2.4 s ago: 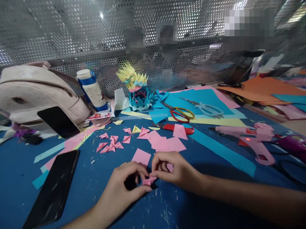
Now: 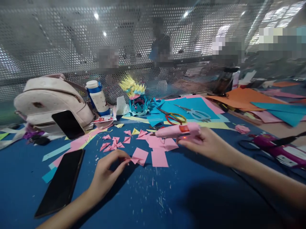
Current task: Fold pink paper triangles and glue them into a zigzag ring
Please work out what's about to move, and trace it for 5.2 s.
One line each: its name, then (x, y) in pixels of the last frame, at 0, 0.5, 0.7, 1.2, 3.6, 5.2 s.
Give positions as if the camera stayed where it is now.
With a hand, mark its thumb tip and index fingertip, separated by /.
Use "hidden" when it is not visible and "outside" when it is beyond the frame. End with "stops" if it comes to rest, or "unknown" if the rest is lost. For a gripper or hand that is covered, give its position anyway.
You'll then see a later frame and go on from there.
pink hot glue gun: (184, 133) (164, 150) (164, 148) (164, 148) (166, 147) (219, 134)
right hand: (176, 141)/(176, 141) (162, 158)/(167, 163) (163, 156)/(175, 168) (163, 156)/(178, 168) (165, 155)/(167, 156) (218, 122)/(219, 124)

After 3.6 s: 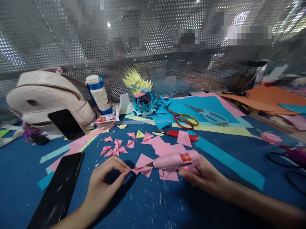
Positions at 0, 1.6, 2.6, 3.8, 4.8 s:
pink hot glue gun: (179, 162) (260, 154) stops
chain of pink paper triangles: (140, 170) (140, 186) (133, 195) (143, 181) (143, 192)
folded pink paper triangle: (131, 144) (131, 144) (132, 151) (156, 167) (153, 192)
left hand: (126, 169)/(127, 174) (129, 176)/(131, 182) (129, 179)/(131, 187) (136, 174)/(131, 180) (148, 190)/(148, 188)
right hand: (177, 171)/(178, 170) (255, 136)/(251, 135) (131, 150)/(135, 149) (155, 170)/(162, 166) (157, 196)/(164, 202)

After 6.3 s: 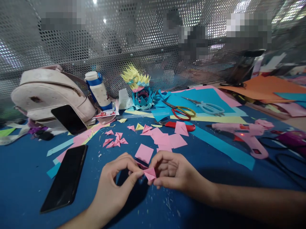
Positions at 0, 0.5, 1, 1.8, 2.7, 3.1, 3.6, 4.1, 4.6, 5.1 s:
folded pink paper triangle: (150, 174) (150, 170) (149, 167) (151, 172) (147, 165) (147, 165) (149, 168) (152, 160) stops
left hand: (141, 168)/(140, 180) (142, 167)/(140, 180) (145, 170)/(147, 167) (142, 171)/(145, 177) (141, 165)/(142, 162) (141, 166)/(143, 163) (141, 167)/(144, 166) (143, 169)/(146, 161) (139, 165)/(139, 168) (138, 165)/(137, 168)
right hand: (152, 188)/(152, 172) (150, 179)/(159, 176) (151, 176)/(159, 174) (152, 178)/(153, 174) (152, 164)/(153, 167) (152, 165)/(152, 166) (151, 170)/(152, 168) (154, 159)/(154, 158) (157, 162)/(160, 164) (157, 164)/(160, 165)

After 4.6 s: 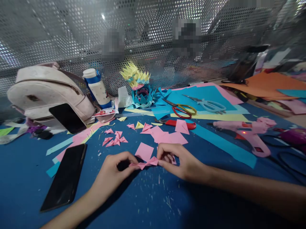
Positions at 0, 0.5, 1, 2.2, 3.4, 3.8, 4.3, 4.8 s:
red utility knife: (179, 124) (179, 124) (179, 124) (179, 124) (179, 124) (179, 124) (179, 124) (171, 123)
chain of pink paper triangles: (140, 165) (140, 165) (140, 165) (143, 171) (146, 172) (146, 171) (147, 172) (148, 174)
folded pink paper triangle: (153, 162) (152, 161) (152, 164) (152, 169) (151, 170) (151, 169) (151, 170) (153, 172)
left hand: (139, 163)/(139, 167) (138, 164)/(137, 167) (141, 166)/(137, 167) (142, 172)/(138, 171) (141, 179)/(148, 175) (142, 180)/(148, 178) (143, 182)/(147, 179) (144, 185)/(147, 182)
right hand: (157, 161)/(160, 163) (157, 163)/(160, 164) (157, 165)/(160, 166) (159, 171)/(158, 170) (155, 170)/(155, 172) (155, 170)/(155, 173) (154, 175)/(155, 174) (171, 128)/(171, 123)

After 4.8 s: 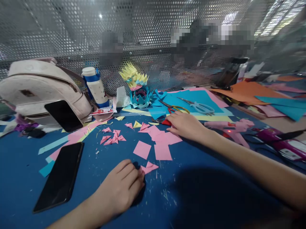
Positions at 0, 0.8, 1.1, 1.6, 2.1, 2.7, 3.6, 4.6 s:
red utility knife: (167, 123) (159, 120) (149, 153) (169, 158) (161, 142) (159, 154) (159, 153) (162, 151)
left hand: (144, 179)/(146, 176) (144, 179)/(145, 177) (144, 178)/(143, 178) (142, 178)/(144, 177) (142, 179)/(145, 175) (143, 180)/(145, 175) (143, 180)/(145, 176) (143, 173)/(143, 166)
right hand: (167, 127)/(167, 122) (161, 122)/(156, 118) (150, 159)/(145, 154) (156, 168)/(153, 168) (152, 144)/(153, 156) (150, 163)/(152, 166) (149, 161)/(149, 166) (151, 161)/(152, 165)

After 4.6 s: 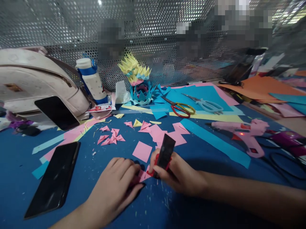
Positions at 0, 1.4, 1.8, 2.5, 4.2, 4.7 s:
pink hot glue gun: (245, 132) (245, 132) (245, 132) (245, 132) (245, 132) (231, 124)
red utility knife: (164, 156) (171, 128) stops
chain of pink paper triangles: (144, 176) (149, 183) (145, 181) (144, 184) (145, 174) (139, 165)
folded pink paper triangle: hidden (155, 183) (153, 181) (150, 183) (152, 173) (146, 165)
left hand: (142, 180)/(143, 172) (138, 178)/(142, 181) (143, 185)/(144, 177) (143, 182)/(141, 185) (139, 170)/(136, 177) (134, 164)/(131, 170)
right hand: (152, 168)/(153, 172) (150, 170)/(149, 169) (151, 178)/(147, 173) (153, 180)/(149, 182) unknown

